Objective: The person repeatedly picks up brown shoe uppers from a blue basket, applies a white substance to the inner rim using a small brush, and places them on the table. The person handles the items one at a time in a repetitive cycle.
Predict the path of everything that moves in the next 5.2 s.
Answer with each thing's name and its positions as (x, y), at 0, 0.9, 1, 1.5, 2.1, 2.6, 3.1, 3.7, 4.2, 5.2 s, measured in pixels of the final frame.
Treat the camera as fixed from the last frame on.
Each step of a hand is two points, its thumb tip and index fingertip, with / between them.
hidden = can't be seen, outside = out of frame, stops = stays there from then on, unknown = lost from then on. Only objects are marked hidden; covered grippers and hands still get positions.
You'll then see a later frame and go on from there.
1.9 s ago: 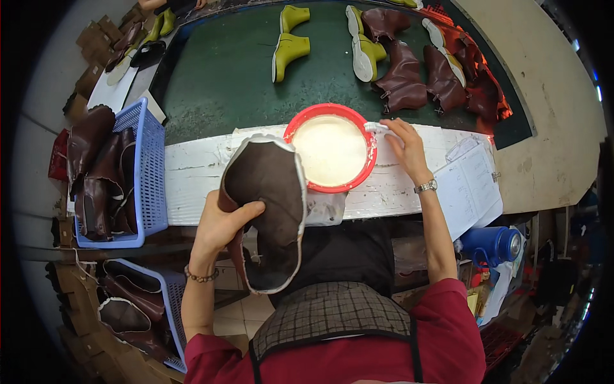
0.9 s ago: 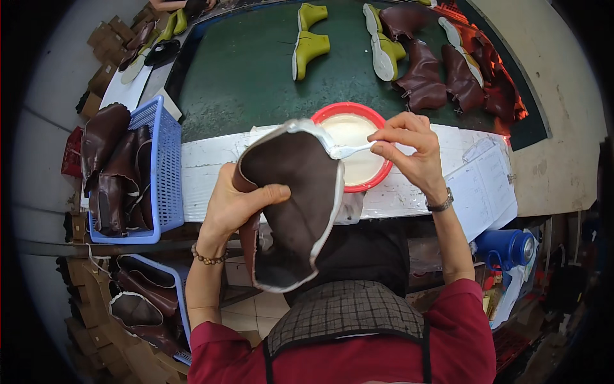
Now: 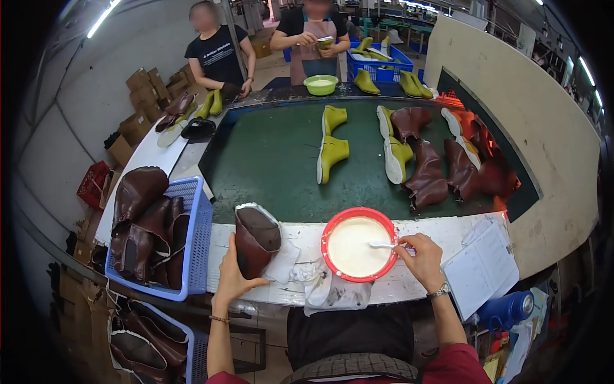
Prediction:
white and purple toothbrush: (391, 246) (381, 242) (389, 228) (364, 269) (391, 243) (378, 255) (363, 234) (373, 231) (402, 227) (406, 225)
brown leather shoe upper: (256, 240) (317, 231) (326, 239) (321, 215) (288, 268) (283, 279) (336, 287) (299, 258) (288, 171) (370, 136)
left hand: (262, 276)/(230, 232) (294, 264)/(274, 244) (300, 270)/(282, 252) (312, 245)/(288, 226) (247, 269)/(232, 247) (256, 271)/(254, 250) (295, 281)/(301, 263) (269, 258)/(268, 245) (275, 206)/(276, 202) (284, 187)/(288, 173)
right hand: (397, 248)/(401, 244) (389, 247)/(389, 240) (395, 237)/(396, 229) (377, 274)/(379, 264) (400, 244)/(402, 240) (383, 254)/(385, 246) (374, 232)/(374, 225) (381, 234)/(381, 226) (409, 224)/(412, 232) (415, 221)/(412, 229)

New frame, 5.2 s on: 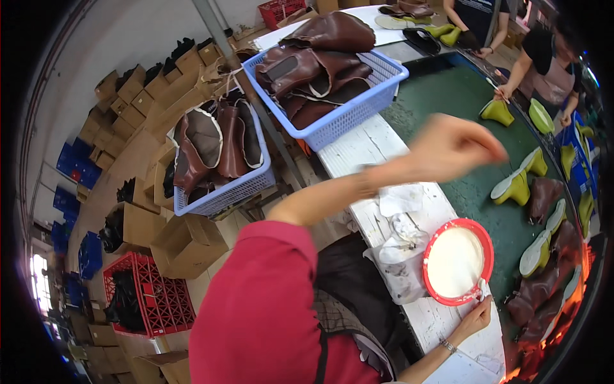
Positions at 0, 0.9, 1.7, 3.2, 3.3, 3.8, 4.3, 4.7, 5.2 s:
white and purple toothbrush: (482, 291) (476, 290) (474, 297) (485, 290) (485, 293) (484, 296) (476, 297) (470, 291) (468, 291)
brown leather shoe upper: (197, 146) (361, 152) (203, 149) (239, 93) (288, 69) (313, 74) stops
brown leather shoe upper: hidden hidden hidden hidden hidden hidden (198, 140) (397, 166) (384, 175)
left hand: (482, 155)/(493, 149) (324, 118)/(331, 102) (202, 137)/(179, 128) (230, 62)/(231, 66) (285, 36)/(277, 34) (245, 73)/(237, 64) (174, 116)/(164, 107) (352, 153)/(370, 159) (414, 159)/(388, 120)
right hand: (488, 298)/(479, 300) (477, 299)/(482, 298) (479, 308)/(464, 312) (484, 304)/(486, 300) (484, 306)/(489, 302) (483, 307)/(488, 303) (479, 307)/(463, 313) (476, 302)/(467, 301) (470, 301)/(473, 303)

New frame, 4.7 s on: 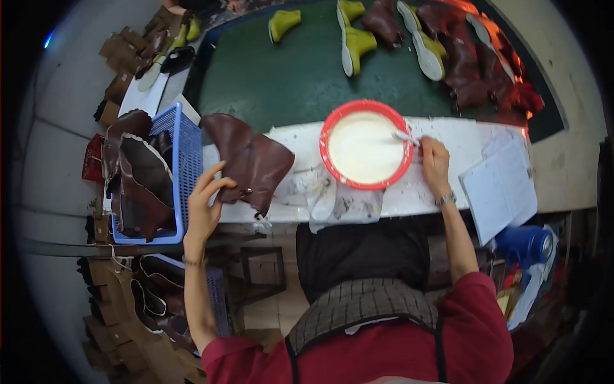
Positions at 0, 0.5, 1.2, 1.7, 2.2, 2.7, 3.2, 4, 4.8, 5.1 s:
white and purple toothbrush: (411, 140) (405, 145) (418, 140) (376, 141) (400, 145) (405, 151) (372, 151) (371, 158) (376, 136) (384, 141)
brown leather shoe upper: (248, 161) (257, 172) (277, 202) (300, 193) (258, 149) (264, 153) (287, 131) (290, 119) (291, 173) (289, 175)
left hand: (217, 196)/(227, 184) (256, 138)/(213, 141) (284, 174)/(290, 168) (289, 150)/(297, 154) (250, 123)/(237, 112) (262, 198)/(242, 155) (275, 187)/(262, 145) (296, 167)/(262, 133) (255, 220)/(263, 192) (253, 225)/(258, 189)
right hand: (424, 139)/(419, 147) (417, 148)/(421, 145) (425, 150)/(425, 143) (385, 147)/(384, 134) (407, 149)/(409, 145) (415, 151)/(420, 147) (389, 154)/(391, 147) (382, 163)/(383, 150) (395, 139)/(399, 131) (399, 142)/(403, 135)

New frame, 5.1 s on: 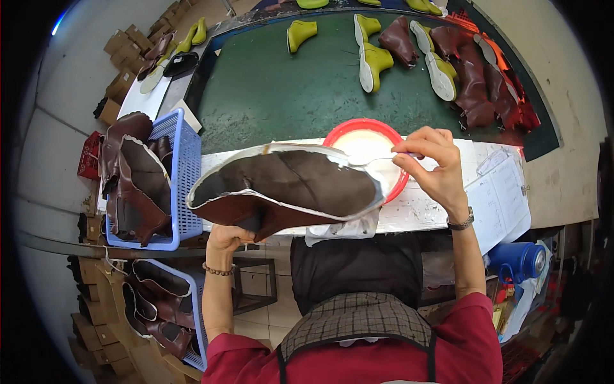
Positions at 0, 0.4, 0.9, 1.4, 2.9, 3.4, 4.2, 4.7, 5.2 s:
white and purple toothbrush: (380, 157) (368, 159) (372, 152) (414, 150) (405, 167) (374, 163) (395, 164) (399, 165) (365, 170)
brown leather shoe upper: (142, 189) (142, 189) (142, 189) (142, 189) (208, 175) (312, 236) (255, 156) (268, 161) (288, 141)
brown leather shoe upper: (285, 189) (337, 210) (326, 208) (310, 112) (416, 95) stops
left hand: (248, 237)/(254, 201) (284, 244)/(301, 219) (276, 239)/(287, 211) (273, 167)/(275, 147) (172, 181)/(152, 165) (301, 197)/(305, 175) (237, 149)/(220, 133) (264, 200)/(237, 163) (280, 190)/(241, 168)
right hand: (395, 159)/(399, 152) (384, 154)/(384, 143) (383, 150)/(382, 140) (413, 153)/(415, 150) (410, 168)/(414, 164) (394, 163)/(395, 153) (406, 165)/(410, 162) (409, 169)/(414, 167) (381, 174)/(381, 166)

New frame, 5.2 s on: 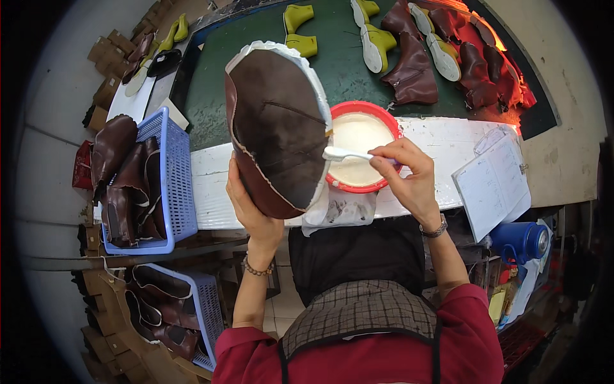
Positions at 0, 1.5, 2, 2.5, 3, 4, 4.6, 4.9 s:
white and purple toothbrush: (361, 156) (367, 136) (381, 128) (357, 137) (310, 133) (401, 146) (418, 133) (403, 141)
brown leather shoe upper: (278, 130) (293, 178) (287, 165) (324, 193) (342, 205) (318, 32) (342, 25) (342, 25)
left hand: (273, 182)/(230, 161) (240, 184)/(240, 175) (239, 193)/(236, 178) (268, 209)/(271, 189) (281, 215)/(294, 196) (325, 53)/(324, 50) (289, 83)/(292, 70) (125, 297)/(115, 296)
right hand: (377, 159)/(378, 150) (389, 138)/(390, 128) (397, 137)/(398, 125) (376, 137)/(373, 127) (333, 130)/(331, 120) (413, 139)/(412, 139) (426, 136)/(423, 141) (426, 112)/(416, 107)

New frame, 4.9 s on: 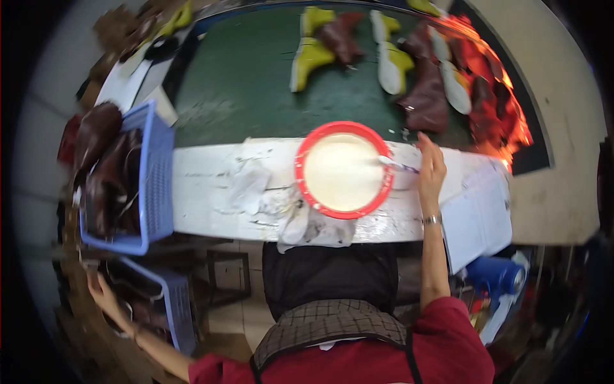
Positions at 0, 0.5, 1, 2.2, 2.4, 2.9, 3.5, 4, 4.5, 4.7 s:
white and purple toothbrush: (397, 165) (397, 165) (397, 165) (376, 168) (340, 162) (354, 166) (389, 180) (399, 176) (369, 164) (382, 129)
brown leather shoe upper: (134, 281) (120, 291) (135, 285) (256, 215) (272, 225) (261, 209) (234, 169) (239, 168) (293, 175) (303, 179)
left hand: (97, 273)/(88, 270) (130, 296)/(125, 290) (51, 228)/(42, 204) (241, 195)/(243, 181) (256, 205)/(255, 199) (245, 185)/(248, 171) (232, 175)/(207, 143) (236, 207)/(210, 171) (275, 232)/(236, 193) (276, 230)/(242, 198)
right hand: (427, 146)/(418, 138) (405, 141)/(397, 137) (443, 196)/(437, 184) (387, 183)/(390, 171) (360, 177)/(361, 165) (363, 181)/(365, 169) (395, 185)/(400, 182) (405, 188)/(409, 182) (378, 178)/(377, 172) (390, 149)/(392, 137)

